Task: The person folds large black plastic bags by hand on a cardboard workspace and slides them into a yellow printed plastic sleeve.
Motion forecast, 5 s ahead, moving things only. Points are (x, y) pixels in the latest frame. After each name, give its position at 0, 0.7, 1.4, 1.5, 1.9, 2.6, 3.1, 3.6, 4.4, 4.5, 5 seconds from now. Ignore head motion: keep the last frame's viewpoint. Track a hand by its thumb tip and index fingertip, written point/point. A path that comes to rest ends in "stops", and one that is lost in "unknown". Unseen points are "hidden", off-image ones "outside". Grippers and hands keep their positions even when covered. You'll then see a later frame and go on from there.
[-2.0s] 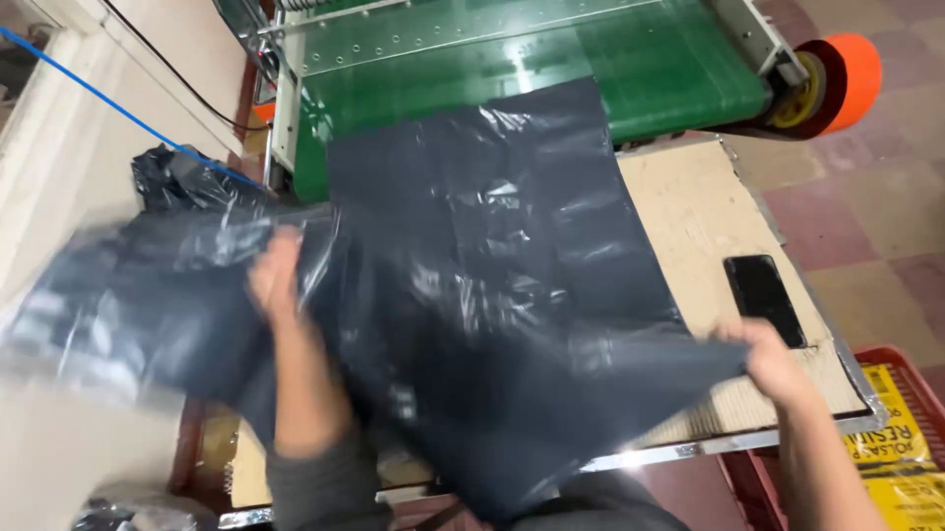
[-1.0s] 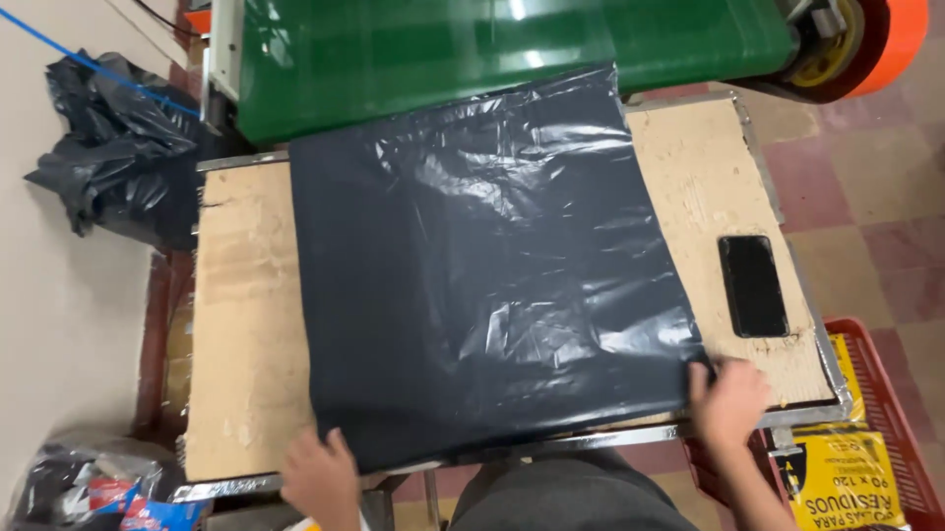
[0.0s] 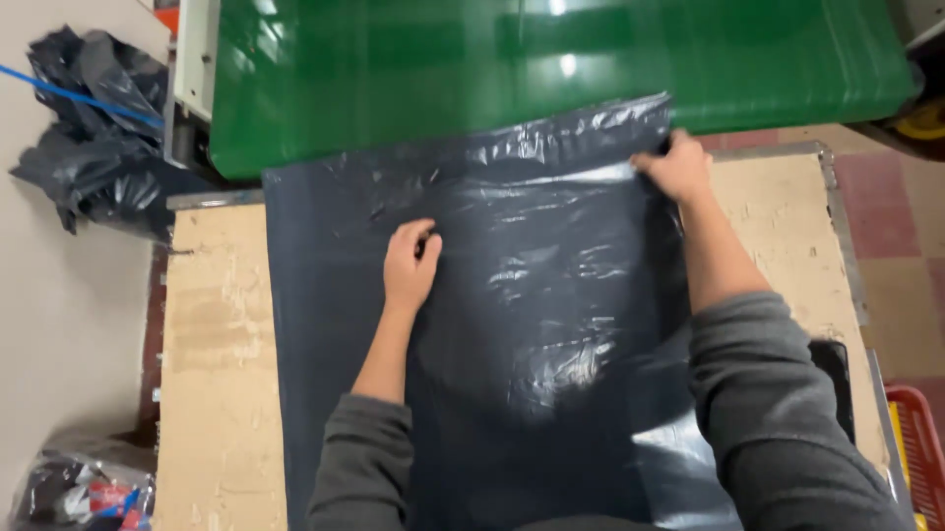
stack of black plastic bags: (487, 324) (500, 375) (493, 437) (495, 451) (490, 446) (500, 449) (520, 436) (594, 411) outside (533, 456) (517, 400)
left hand: (432, 239)/(426, 224) (265, 283)/(283, 280) (260, 385)/(250, 379) (268, 467)/(268, 458) (404, 512)/(400, 474) (404, 440)/(359, 396) outside (465, 380)/(475, 392) outside outside outside
right hand: (632, 159)/(662, 138) (704, 272)/(688, 259) (723, 350)/(740, 356) (716, 438)/(727, 438) (539, 511)/(550, 472) (533, 419)/(565, 363) outside/(458, 507) (603, 510)/(571, 500) (626, 453)/(627, 431) (586, 450)/(585, 434) (580, 435)/(587, 415)

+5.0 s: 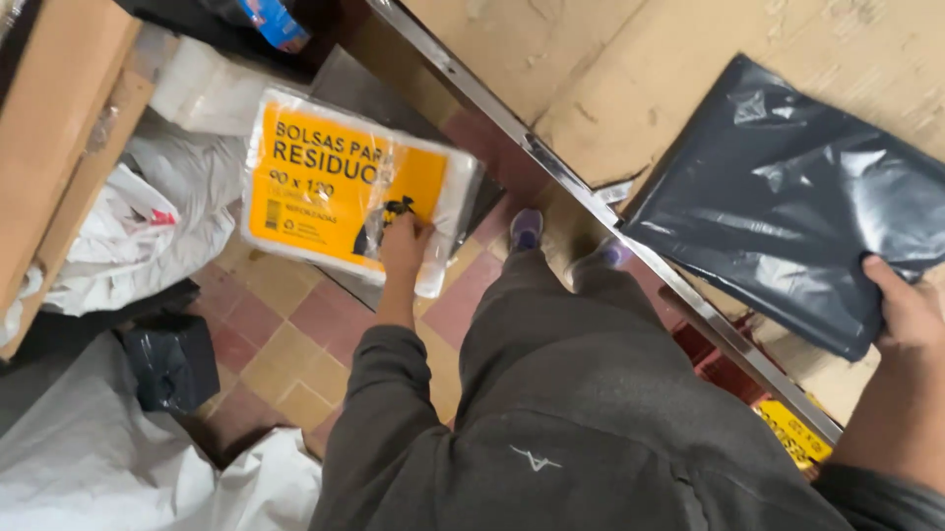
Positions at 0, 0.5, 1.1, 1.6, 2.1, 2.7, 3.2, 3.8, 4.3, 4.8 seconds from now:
stack of black plastic bags: (797, 199) (775, 200) (844, 322) (802, 333) (788, 280) (794, 218) (839, 209) (705, 179) (691, 186) (743, 251)
yellow printed plastic sleeve: (354, 192) (364, 209) (701, 115) (820, 29) (815, 4) outside outside outside outside (827, 102)
left hand: (434, 230)/(416, 227) (406, 226)/(406, 227) (823, 133)/(833, 128) (814, 164)/(817, 163) (746, 174)/(784, 116) (667, 145)/(684, 113) (764, 86)/(777, 74) (638, 89)/(638, 75) (629, 94)/(651, 58) (656, 203)/(703, 188)
right hand: (867, 257)/(865, 251) (828, 263)/(830, 247) (896, 391)/(905, 371) (866, 387)/(868, 369) (863, 334)/(853, 319) (854, 291)/(840, 285) (924, 270)/(907, 264) (728, 302)/(715, 315) (830, 92)/(816, 105) (838, 268)/(832, 273)

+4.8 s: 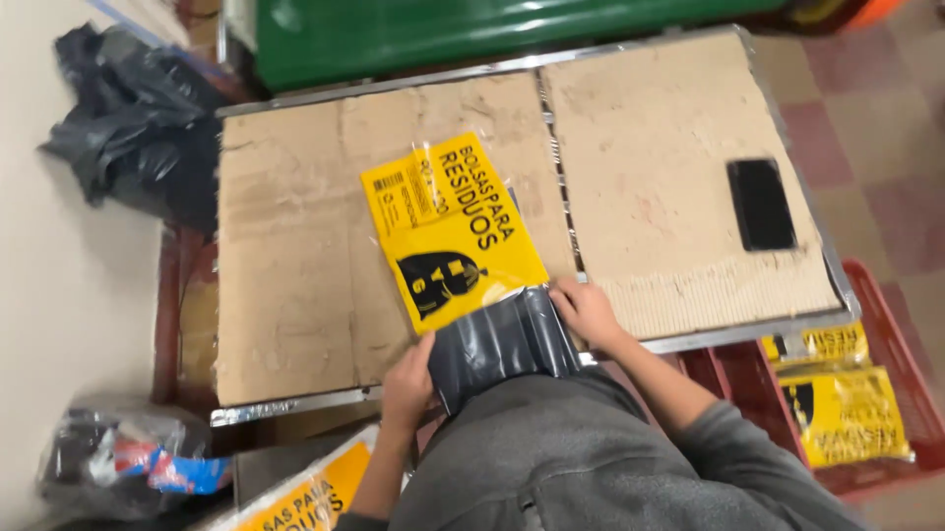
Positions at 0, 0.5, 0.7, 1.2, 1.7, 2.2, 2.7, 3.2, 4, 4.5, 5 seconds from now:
stack of black plastic bags: (495, 336) (815, 367) hidden hidden hidden hidden hidden hidden hidden hidden hidden
stack of black plastic bags: hidden (787, 84) (787, 84) (787, 84) (648, 151) (576, 167) (575, 316) (602, 358) (541, 222) (519, 204) (502, 87)
yellow printed plastic sleeve: (450, 236) (646, 354) (688, 450) outside (861, 410) stops
left hand: (421, 361)/(430, 331) (634, 422)/(652, 428) (690, 481)/(714, 478) (440, 266)/(438, 260) (502, 343)/(506, 340) (613, 364)/(620, 364) (305, 353)/(373, 318) (300, 457)/(327, 442) (367, 377)/(360, 383) (335, 208)/(329, 210) (406, 119)/(390, 99)
right hand: (549, 294)/(556, 296) (808, 516)/(833, 424) outside/(878, 504) outside (688, 193)/(706, 180) (614, 270)/(638, 268) (785, 349)/(768, 352) outside/(891, 124) (700, 306)/(701, 305) (649, 138)/(648, 135) (606, 89)/(630, 81)

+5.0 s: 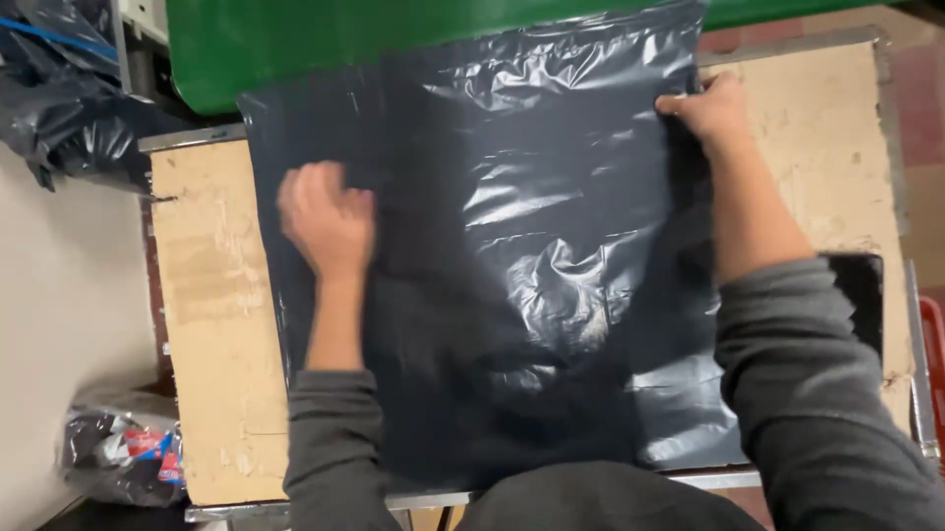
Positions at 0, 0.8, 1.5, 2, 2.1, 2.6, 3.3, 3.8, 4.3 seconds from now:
stack of black plastic bags: (495, 258) (506, 320) (521, 350) (515, 356) (519, 344) (527, 345) (553, 390) (632, 334) (584, 416)
left hand: (362, 193)/(335, 168) (227, 260)/(242, 252) (256, 309)/(258, 306) (480, 395)/(459, 351) (514, 364)/(506, 327) (484, 443)/(480, 403) (530, 416)/(523, 423) (543, 379)/(531, 370) (577, 397)/(553, 382)
right hand: (666, 97)/(705, 83) (781, 211)/(764, 203) (772, 278)/(786, 282) (540, 426)/(554, 371) (492, 388)/(515, 341) (457, 463)/(477, 398) (529, 525)/(512, 500) (614, 462)/(597, 444) (705, 471)/(741, 440)

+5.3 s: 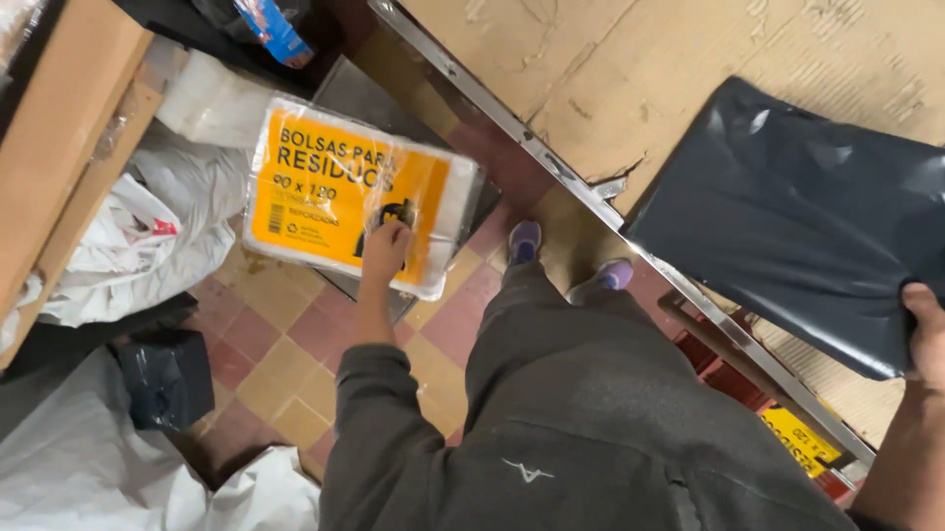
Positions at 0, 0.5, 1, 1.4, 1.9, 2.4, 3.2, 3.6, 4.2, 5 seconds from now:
stack of black plastic bags: (805, 221) (624, 212) outside (766, 281) (815, 224) (666, 165) (776, 310) hidden hidden hidden
yellow printed plastic sleeve: (357, 199) (502, 121) outside outside outside outside (699, 153) (722, 387) (830, 503) (830, 503)
left hand: (408, 232)/(404, 230) (588, 151)/(588, 143) (713, 129)/(720, 113) (710, 113)/(703, 111) (668, 106)/(674, 83) (600, 69)/(607, 56) (703, 285)/(741, 286) (873, 492)/(860, 491) (783, 220)/(780, 218) (708, 319)/(710, 318)
right hand: (901, 291)/(888, 282) (704, 233)/(694, 227) outside (852, 337)/(846, 327) (883, 286)/(880, 276) (829, 142)/(829, 132) (850, 337)/(850, 341) outside (741, 527)/outside outside

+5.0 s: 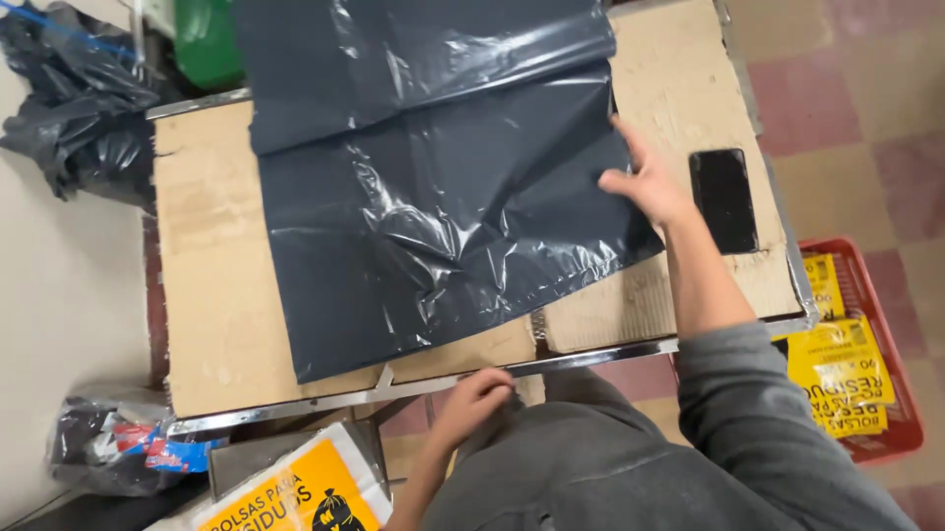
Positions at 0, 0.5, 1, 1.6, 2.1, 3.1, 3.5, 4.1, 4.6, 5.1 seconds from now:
stack of black plastic bags: (443, 170) (443, 256) (353, 340) (448, 130) (465, 204) (459, 134) (481, 155) (436, 83) (407, 218) (433, 276)
left hand: (508, 392)/(513, 388) (406, 366)/(425, 328) (177, 519)/(233, 441) (294, 264)/(284, 284) (312, 375)/(300, 371) (307, 113)/(344, 123) (270, 149)/(289, 169) (250, 171)/(251, 161) (408, 275)/(398, 247) (380, 309)/(348, 274)
right hand: (601, 178)/(599, 127) (713, 234)/(710, 210) unknown

